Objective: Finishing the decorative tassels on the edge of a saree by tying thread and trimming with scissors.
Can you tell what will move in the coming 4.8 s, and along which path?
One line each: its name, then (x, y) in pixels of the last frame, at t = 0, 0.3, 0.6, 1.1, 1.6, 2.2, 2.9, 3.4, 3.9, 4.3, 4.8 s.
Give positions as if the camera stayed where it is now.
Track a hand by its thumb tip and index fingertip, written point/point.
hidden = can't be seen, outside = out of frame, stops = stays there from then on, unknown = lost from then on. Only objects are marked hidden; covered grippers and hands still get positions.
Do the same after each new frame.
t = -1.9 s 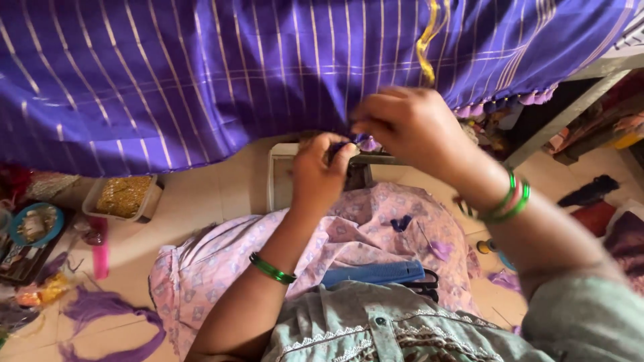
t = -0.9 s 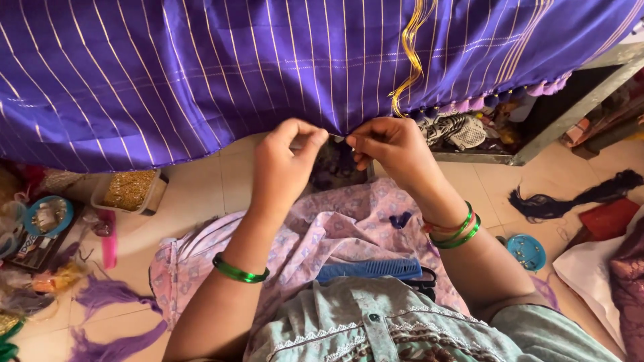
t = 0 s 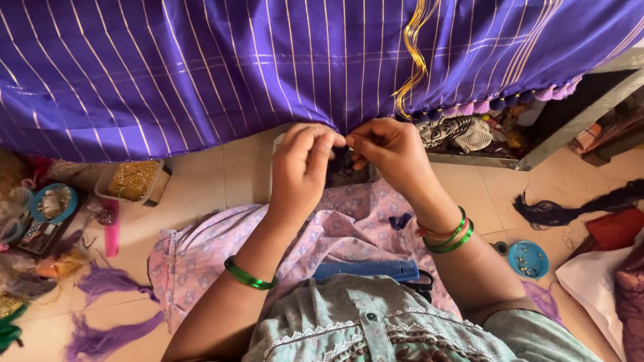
dark navy tassel thread bundle: (341, 158) (340, 156) (341, 159) (343, 163) (344, 167) (352, 173) (343, 177) (341, 164) (338, 171) (335, 178) (347, 165)
short gold tying thread: (342, 141) (335, 137) hidden hidden hidden hidden hidden (337, 141) (355, 144) (334, 131) (347, 150)
left hand: (333, 136)/(338, 138) (321, 136)/(317, 134) (347, 149)/(341, 151) (348, 152)/(344, 149) (339, 152)/(334, 149) (344, 166)/(344, 161) (338, 142)/(353, 123) (326, 130)/(320, 132) (344, 142)/(345, 139) (329, 139)/(332, 140) (337, 152)/(334, 149)
right hand: (353, 139)/(350, 139) (349, 141)/(348, 141) (352, 143)/(356, 139) (366, 143)/(353, 134) (353, 152)/(342, 140) (371, 125)/(369, 125) (365, 153)/(359, 145) (373, 155)/(349, 144) (373, 152)/(365, 147) (347, 141)/(342, 123) (356, 145)/(355, 138)

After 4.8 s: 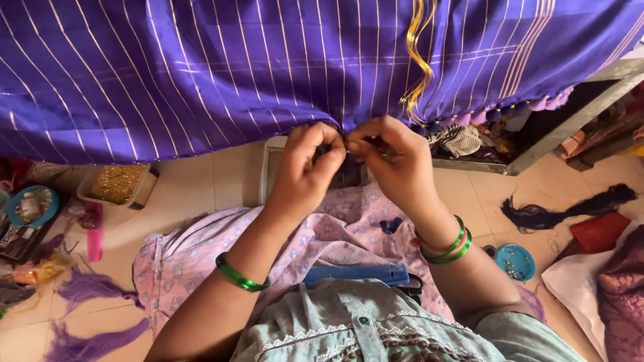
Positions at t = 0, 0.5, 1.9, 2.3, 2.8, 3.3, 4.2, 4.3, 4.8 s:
black-handled scissors: (404, 288) (404, 288) (404, 288) (386, 285) (418, 295) (395, 218) (422, 164) (412, 156) (397, 152)
dark navy tassel thread bundle: (347, 166) (349, 164) (335, 158) (335, 158) hidden hidden (325, 149) (326, 149) (322, 154)
purple saree with gold stripes: (307, 62) (307, 69) (288, 60) stops
short gold tying thread: (347, 151) (349, 156) (330, 141) (316, 118) (328, 117) (327, 131) hidden hidden hidden
left hand: (338, 152)/(335, 149) (346, 162)/(339, 160) (323, 158)/(319, 158) (319, 136)/(314, 136) (322, 118)/(318, 125) (314, 138)/(312, 144) (332, 118)/(340, 121) (332, 121)/(341, 123) (326, 123)/(335, 124)
right hand: (356, 146)/(356, 138) (359, 160)/(361, 154) (392, 288)/(389, 283) (414, 308)/(403, 292) (468, 297)/(438, 274) (425, 236)/(421, 229) (442, 194)/(461, 168) (434, 186)/(452, 157) (423, 176)/(437, 157)

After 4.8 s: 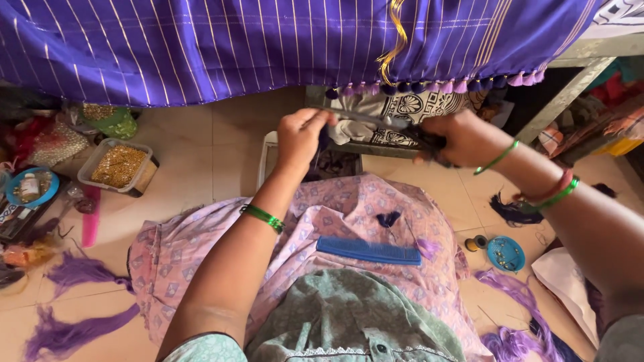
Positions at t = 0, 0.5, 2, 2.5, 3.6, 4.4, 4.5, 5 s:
black-handled scissors: (394, 125) (367, 280) stops
dark navy tassel thread bundle: (321, 143) (336, 148) (339, 132) (342, 134) (329, 127) (332, 136) (328, 136) (327, 129)
thin metal needle: hidden hidden hidden hidden (325, 98) (349, 86) (353, 84) (355, 87)
left hand: (325, 113)/(333, 115) (338, 127)/(347, 133) (325, 103)/(327, 105) (325, 104)/(327, 107) (324, 104)/(329, 105) (346, 106)/(349, 113) (339, 101)/(344, 109) (329, 91)/(339, 105)
right hand: (416, 161)/(428, 145) (366, 226)/(357, 212) (338, 114)/(335, 110) (339, 109)/(335, 109) (336, 105)/(336, 104) (361, 93)/(367, 83) (359, 90)/(362, 82) (339, 95)/(338, 93)

